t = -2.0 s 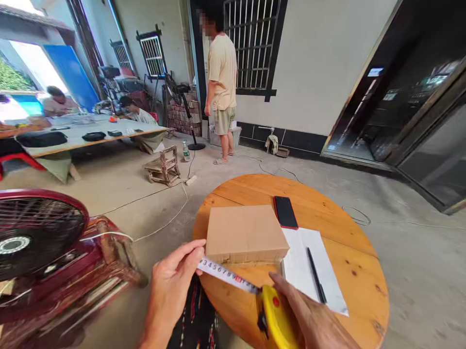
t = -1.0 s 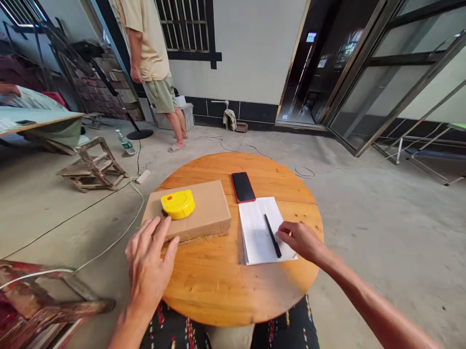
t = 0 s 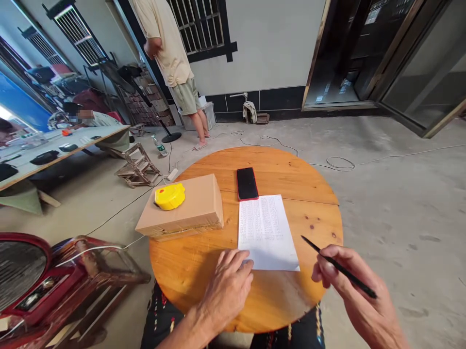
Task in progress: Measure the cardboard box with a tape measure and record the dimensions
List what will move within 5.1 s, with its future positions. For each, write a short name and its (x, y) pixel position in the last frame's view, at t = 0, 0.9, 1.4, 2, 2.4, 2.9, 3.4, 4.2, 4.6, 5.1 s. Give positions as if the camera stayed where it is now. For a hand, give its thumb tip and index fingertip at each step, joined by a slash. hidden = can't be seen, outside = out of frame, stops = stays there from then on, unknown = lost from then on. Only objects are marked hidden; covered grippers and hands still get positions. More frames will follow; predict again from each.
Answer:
black pen: (339, 267) (309, 251) (266, 242) stops
left hand: (246, 272)/(255, 266) (238, 265)/(252, 259) (244, 258)/(249, 253) (246, 256)/(250, 248) stops
right hand: (325, 264)/(322, 256) (306, 244)/(296, 248) (253, 236)/(253, 245) (252, 239)/(251, 247) (251, 240)/(250, 248) (251, 240)/(249, 247) (251, 240)/(250, 249) stops

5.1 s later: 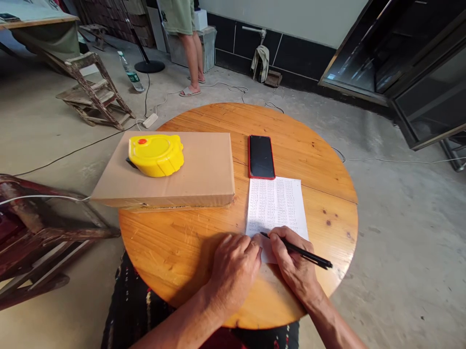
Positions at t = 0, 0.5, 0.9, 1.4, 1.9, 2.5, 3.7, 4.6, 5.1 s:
right hand: (274, 235)/(270, 243) (277, 234)/(273, 242) (275, 234)/(271, 242) (273, 233)/(270, 241) (274, 234)/(271, 243) (276, 233)/(272, 242) (279, 233)/(275, 241) (278, 234)/(274, 243) (283, 230)/(279, 223)

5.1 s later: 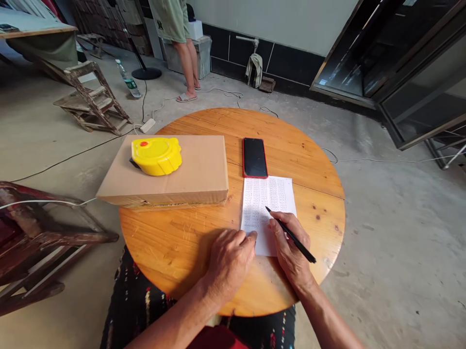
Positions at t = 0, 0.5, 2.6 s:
black pen: (291, 235) (281, 223) (281, 223)
left hand: (250, 240)/(257, 234) (250, 243)/(253, 247) (244, 266)/(246, 255)
right hand: (275, 223)/(271, 217) (296, 224)/(280, 212) (135, 216)/(134, 188)

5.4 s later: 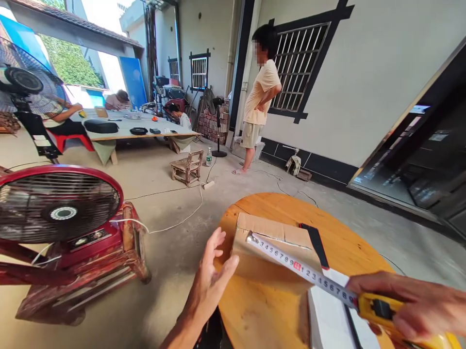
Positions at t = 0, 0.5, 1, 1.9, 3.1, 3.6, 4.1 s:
yellow tape measure: (397, 320) (343, 259) (381, 273) (378, 286) hidden hidden hidden
brown cardboard box: (275, 254) (275, 253) (281, 259) (281, 257) (284, 258) (285, 258) (281, 254)
left hand: (233, 253)/(221, 232) (237, 242)/(228, 224) (240, 240)/(230, 222) (244, 242)/(245, 231) (255, 260)/(255, 241) (256, 262)/(255, 242) (252, 266)/(237, 239)
right hand: (383, 312)/(342, 289) (334, 262)/(320, 262) (364, 271)/(342, 267) (372, 284)/(347, 281) unknown

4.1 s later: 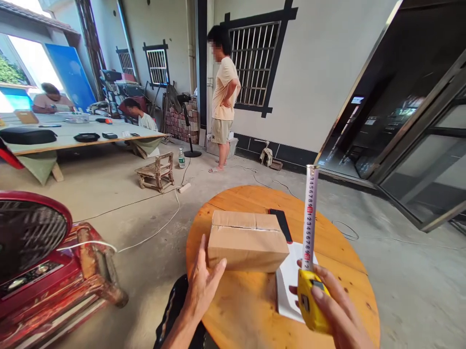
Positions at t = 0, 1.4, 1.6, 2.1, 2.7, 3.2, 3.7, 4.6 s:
yellow tape measure: hidden (261, 284) (261, 287) (286, 348) (265, 311) (234, 216) stops
brown cardboard box: (247, 241) (235, 221) (234, 225) stops
black pen: (312, 285) (312, 285) (312, 285) (312, 285) (312, 285) hidden hidden (332, 292)
left hand: (221, 258)/(206, 237) (209, 238)/(210, 228) (209, 238)/(210, 227) (191, 253)/(187, 245) (212, 269)/(207, 266) (211, 269)/(206, 252) unknown

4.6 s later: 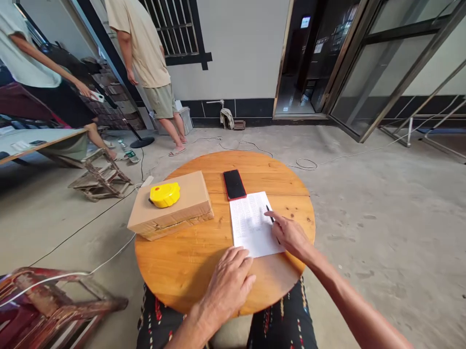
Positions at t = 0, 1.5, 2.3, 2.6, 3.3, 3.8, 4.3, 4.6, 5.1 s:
black pen: (273, 223) (267, 233) stops
left hand: (250, 274)/(255, 266) (250, 247)/(252, 247) stops
right hand: (276, 225)/(267, 218) (255, 230)/(252, 234) stops

